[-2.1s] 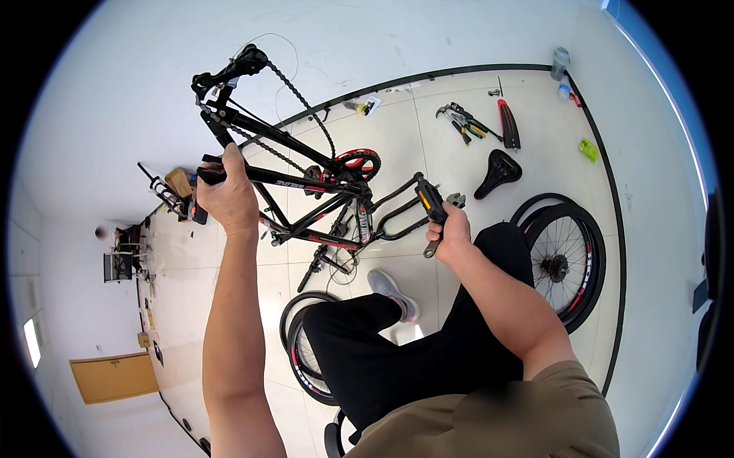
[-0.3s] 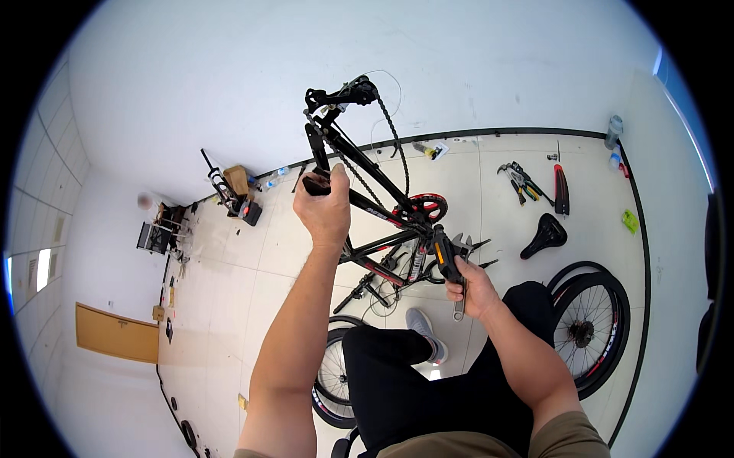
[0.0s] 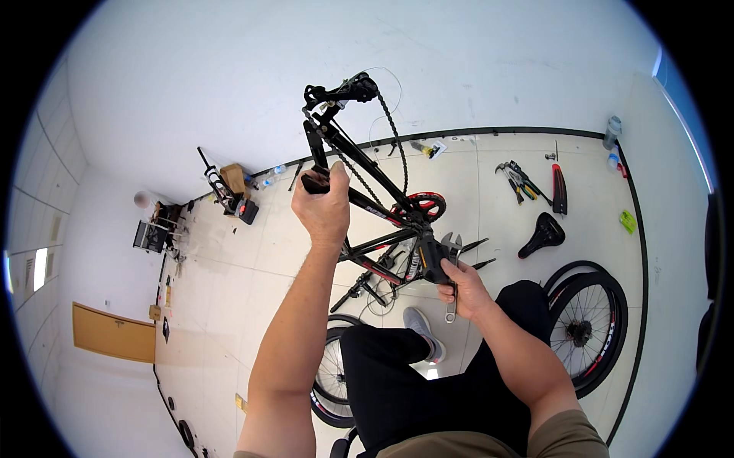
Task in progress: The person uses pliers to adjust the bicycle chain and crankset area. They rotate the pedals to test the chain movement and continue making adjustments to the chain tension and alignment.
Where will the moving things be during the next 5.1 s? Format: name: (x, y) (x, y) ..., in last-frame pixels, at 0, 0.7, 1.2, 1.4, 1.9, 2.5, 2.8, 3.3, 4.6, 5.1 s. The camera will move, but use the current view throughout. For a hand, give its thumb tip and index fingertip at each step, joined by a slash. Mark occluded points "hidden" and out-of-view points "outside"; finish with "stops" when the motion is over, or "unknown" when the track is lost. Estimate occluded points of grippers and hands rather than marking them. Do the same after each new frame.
adjustable wrench: (452, 275) (431, 283) (420, 284) (419, 283) (416, 286) (437, 291) (462, 281) (474, 225) (473, 287) (490, 258)
black pedal on crank arm: (432, 258) (406, 268) (391, 275) (389, 275) (384, 278) (386, 278) (380, 280) stops
left hand: (340, 165)/(330, 186) (335, 161)/(329, 180) (335, 160)/(329, 179) (335, 160)/(329, 177) (335, 160)/(328, 180) (340, 159)/(331, 178) (353, 157)/(342, 172) (361, 157)/(351, 171) (359, 156)/(347, 170) (357, 156)/(342, 165)
right hand: (446, 259)/(443, 267) (417, 270)/(419, 279) (402, 277)/(410, 285) (400, 278)/(409, 286) (399, 277)/(405, 288) (432, 278)/(430, 282) (456, 272)/(452, 273) (470, 232)/(462, 231) (475, 289)/(469, 289) (456, 322)/(453, 326)

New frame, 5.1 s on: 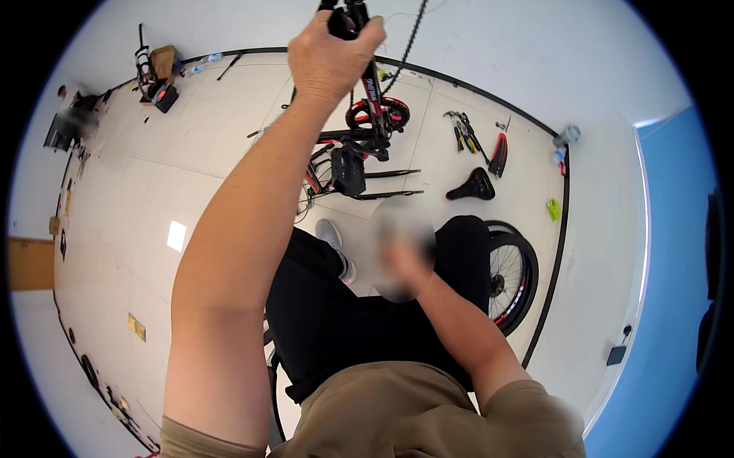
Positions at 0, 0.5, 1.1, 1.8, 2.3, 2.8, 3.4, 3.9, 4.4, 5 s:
black and red bicycle frame: (369, 109) (370, 110) (356, 104) (325, 106) (337, 104) (376, 106) (372, 102) (383, 96) stops
adjustable wrench: (445, 184) (479, 156) (480, 317) (481, 288) (486, 299) (571, 252) (441, 196) (369, 203) (346, 202) (339, 209)
black pedal on crank arm: (347, 171) (351, 169) (337, 166) (297, 168) (321, 170) (358, 168) (353, 166) (337, 179) (322, 182) (314, 193)
left hand: (383, 26)/(350, 33) (358, 18)/(326, 33) (328, 18)/(300, 31) (258, 26)/(255, 13) (281, 15)/(271, 18) (351, 14)/(328, 32) (376, 23)/(345, 34) (359, 25)/(337, 40) (344, 23)/(327, 33) (350, 21)/(332, 33)
right hand: (385, 242)/(382, 245) (476, 167)/(467, 167) (478, 313)/(482, 318) (478, 293)/(477, 292) (482, 298)/(481, 298) (552, 274)/(548, 267) (427, 186)/(421, 196) (349, 186)/(350, 201) (328, 189)/(334, 195) (315, 201)/(323, 205)

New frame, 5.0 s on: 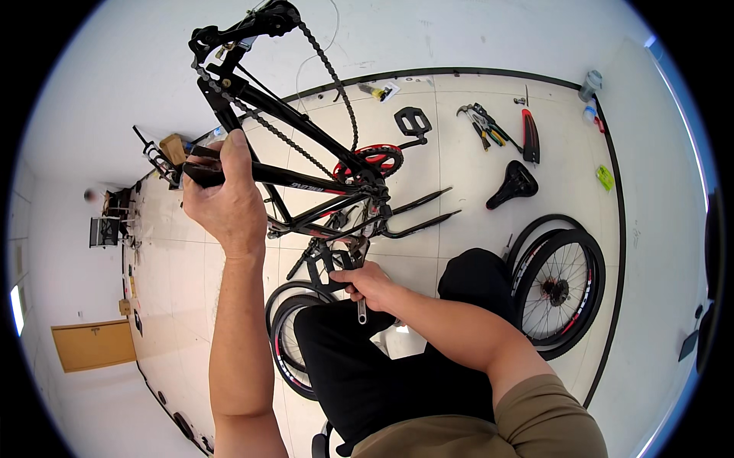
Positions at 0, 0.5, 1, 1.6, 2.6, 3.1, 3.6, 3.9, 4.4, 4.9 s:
adjustable wrench: (360, 277) (367, 276) (371, 274) (376, 272) (400, 260) (416, 256) (432, 251) (439, 247) (451, 240) (461, 235)
black pedal on crank arm: (330, 269) (334, 270) (340, 268) (348, 267) (375, 262) (393, 255) (410, 249) (417, 245) (429, 239) (439, 233)
right hand: (334, 277)/(343, 277) (342, 277)/(352, 277) (348, 275)/(359, 275) (355, 272)/(365, 272) (380, 260)/(387, 262) (399, 254)/(406, 256) (416, 247)/(422, 249) (423, 243)/(427, 246) (441, 237)/(442, 237) (450, 233)/(453, 230)

